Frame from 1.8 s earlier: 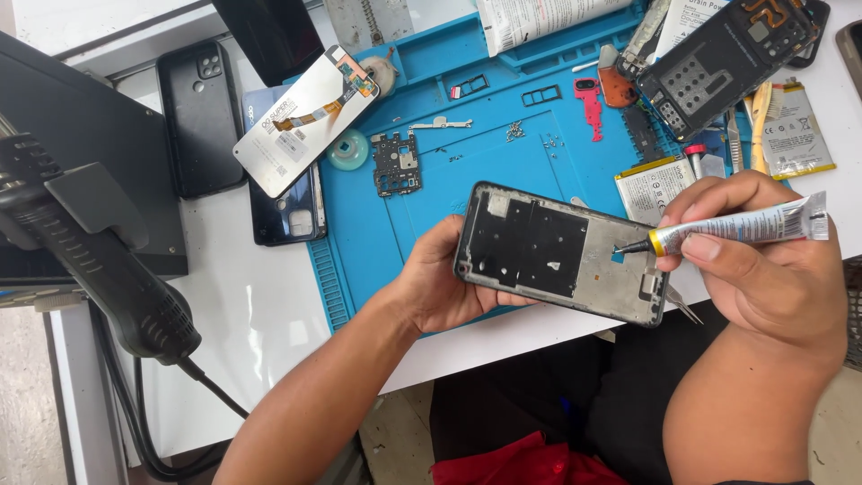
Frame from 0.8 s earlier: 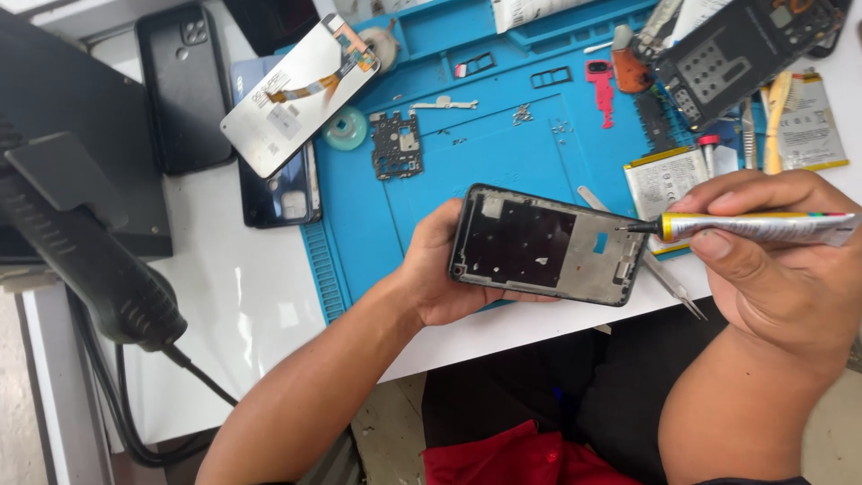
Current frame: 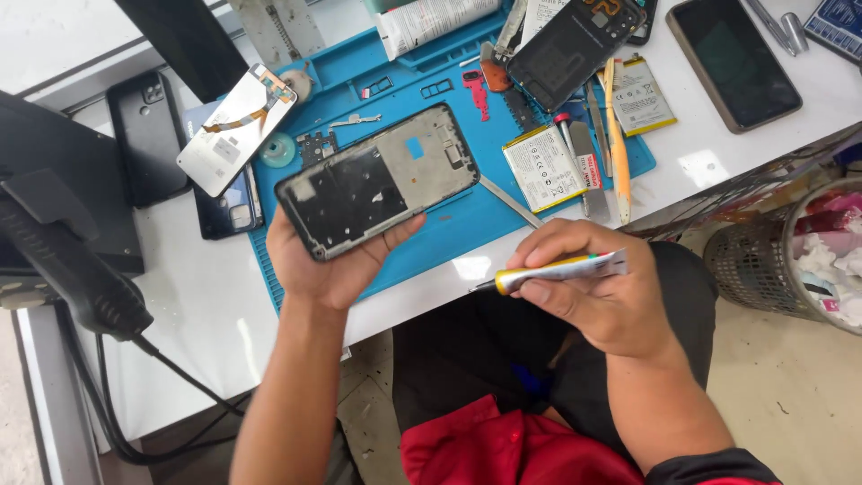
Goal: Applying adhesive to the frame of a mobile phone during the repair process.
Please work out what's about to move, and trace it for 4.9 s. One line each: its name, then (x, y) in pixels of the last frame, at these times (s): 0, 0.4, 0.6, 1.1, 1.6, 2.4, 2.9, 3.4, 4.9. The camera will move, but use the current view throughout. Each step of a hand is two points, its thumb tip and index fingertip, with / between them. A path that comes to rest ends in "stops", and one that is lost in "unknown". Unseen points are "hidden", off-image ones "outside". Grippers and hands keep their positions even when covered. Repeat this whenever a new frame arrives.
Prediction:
black and silver phone frame: (377, 182) (373, 200) (390, 219) (404, 266) (408, 268) (397, 266) (400, 265) (403, 266) (409, 265)
glue tube with yellow collar: (556, 271) (511, 263) (488, 246) (436, 221) (368, 231) (360, 222) (369, 213) (364, 222) (370, 211)
left hand: (296, 186)/(355, 154) (311, 219)/(349, 181) (322, 227)/(369, 200) (346, 251)/(392, 242) (355, 251)/(389, 240) (346, 244)/(387, 235) (347, 246)/(389, 238) (348, 245)/(391, 231) (350, 247)/(400, 237)
right hand: (522, 291)/(529, 269) (480, 281)/(483, 257) (460, 264)/(465, 240) (421, 248)/(412, 224) (359, 254)/(349, 234) (348, 244)/(343, 226) (354, 235)/(351, 215) (351, 245)/(347, 225) (352, 230)/(351, 217)

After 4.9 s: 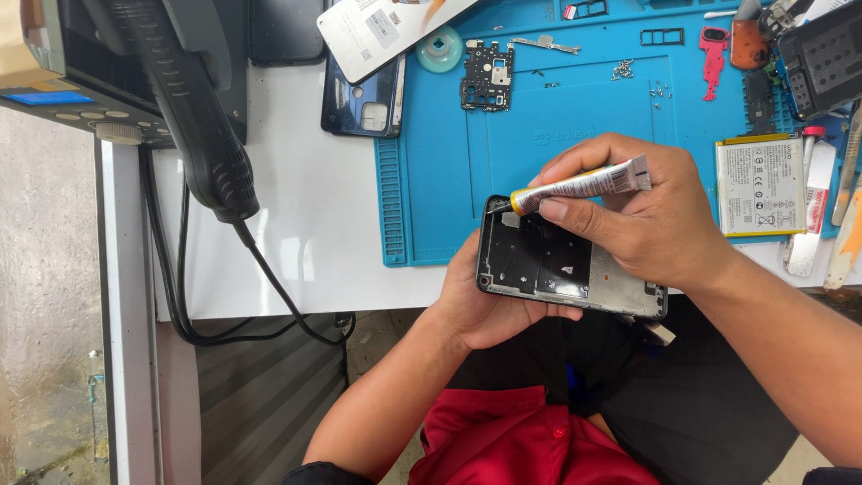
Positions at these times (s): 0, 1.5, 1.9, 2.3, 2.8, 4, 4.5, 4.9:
glue tube with yellow collar: (576, 187) (582, 191) (582, 190) (583, 188) (585, 184) (599, 202) (607, 204) (616, 202)
left hand: (506, 214)/(569, 223) (481, 203)/(570, 211) (480, 203)/(570, 211) (483, 202)/(574, 214) (484, 202)/(575, 214) (483, 201)/(575, 214) (479, 201)/(576, 213) (475, 201)/(574, 208)
right hand: (543, 203)/(544, 185) (549, 206)/(549, 189) (547, 208)/(547, 190) (546, 206)/(552, 184) (551, 199)/(561, 182) (565, 200)/(576, 188) (575, 200)/(586, 190) (580, 198)/(595, 189)

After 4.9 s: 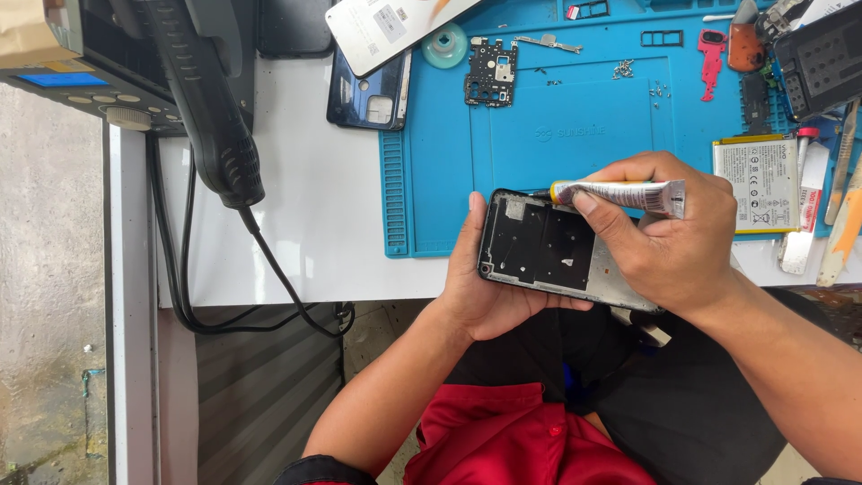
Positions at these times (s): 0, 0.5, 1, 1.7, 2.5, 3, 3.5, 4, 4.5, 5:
glue tube with yellow collar: (614, 195) (626, 195) (635, 197) (636, 195) (650, 202) (660, 204) (670, 205) (679, 206) (689, 208) (697, 210)
right hand: (579, 191)/(594, 183) (591, 191)/(606, 182) (602, 193)/(617, 186) (601, 193)/(616, 185) (614, 195)/(630, 188) (625, 195)/(640, 191) (633, 200)/(651, 190) (641, 201)/(662, 192) (653, 204)/(674, 193) (660, 206)/(682, 195)

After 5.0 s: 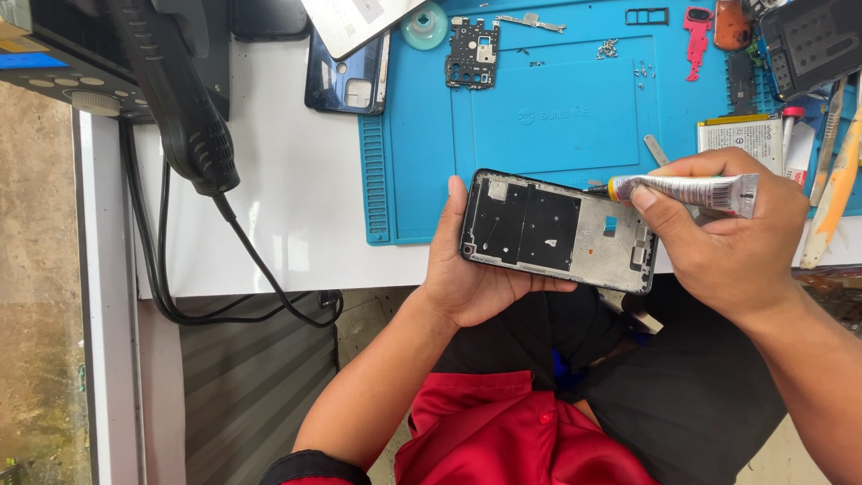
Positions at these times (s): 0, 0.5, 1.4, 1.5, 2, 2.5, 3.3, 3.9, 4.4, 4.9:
glue tube with yellow collar: (679, 191) (688, 192) (721, 200) (723, 199) (710, 197) (714, 197) (726, 199) (738, 200) (750, 203) (762, 206)
right hand: (642, 188)/(665, 176) (648, 187)/(676, 182) (677, 194)/(708, 189) (677, 195)/(708, 188) (665, 194)/(692, 186) (670, 193)/(696, 185) (682, 191)/(716, 187) (688, 193)/(719, 193) (699, 195)/(729, 190) (714, 198)/(741, 196)

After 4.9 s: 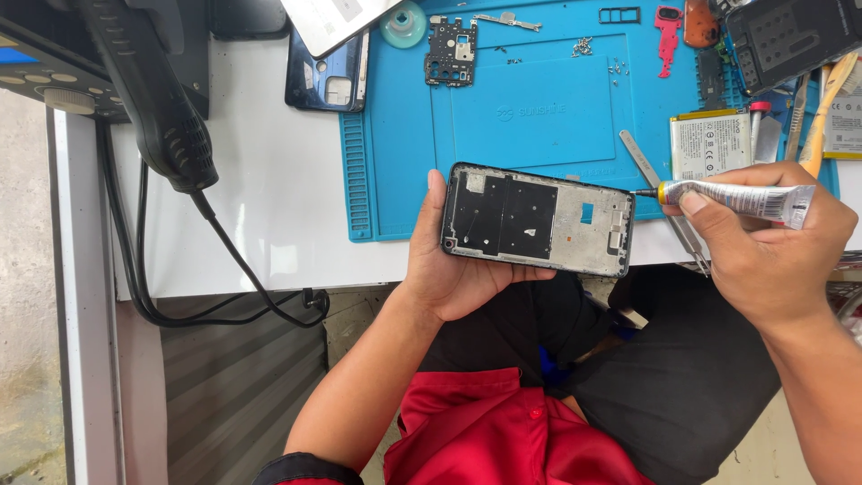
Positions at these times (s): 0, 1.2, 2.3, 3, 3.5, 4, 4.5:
black and silver phone frame: (537, 220) (559, 198) (621, 68) (668, 128) (633, 173) (606, 186) (600, 172)
glue tube with yellow collar: (731, 198) (799, 205) (836, 86) outside outside (850, 135) outside
left hand: (433, 174)/(536, 187) (446, 148)/(555, 159) outside/(612, 2) (587, 48)/(680, 120) (622, 102)/(689, 186) (605, 133)/(684, 164) (609, 106)/(671, 155)
right hand: (686, 191)/(711, 189) (781, 214)/(800, 188) (835, 105)/(854, 93) outside outside (833, 153)/(838, 126) (851, 133)/outside

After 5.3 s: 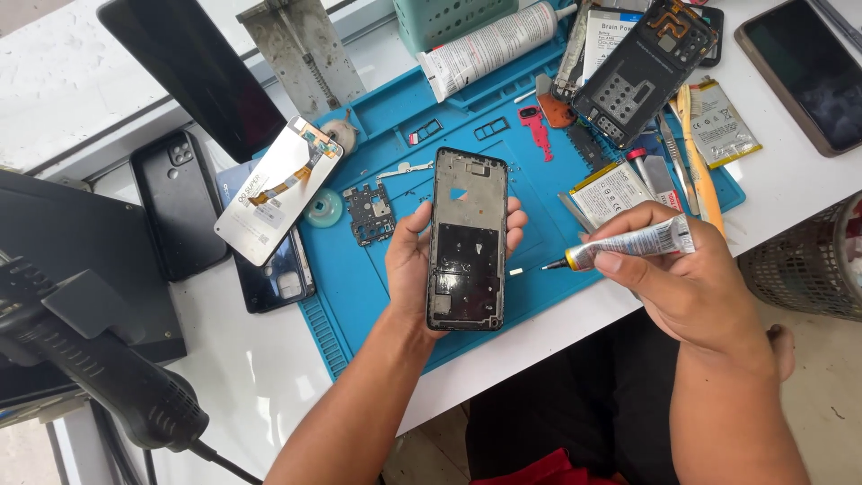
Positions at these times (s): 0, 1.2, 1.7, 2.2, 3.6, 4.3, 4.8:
black and silver phone frame: (467, 240) (525, 290) (534, 295) stops
glue tube with yellow collar: (628, 245) (675, 240) (654, 226) (644, 224) (643, 225) stops
left hand: (430, 205)/(497, 188) (498, 244)/(579, 245) (512, 246)/(582, 254) stops
right hand: (600, 258)/(594, 244) (631, 233)/(662, 222) (612, 218)/(639, 208) (600, 217)/(627, 208) stops

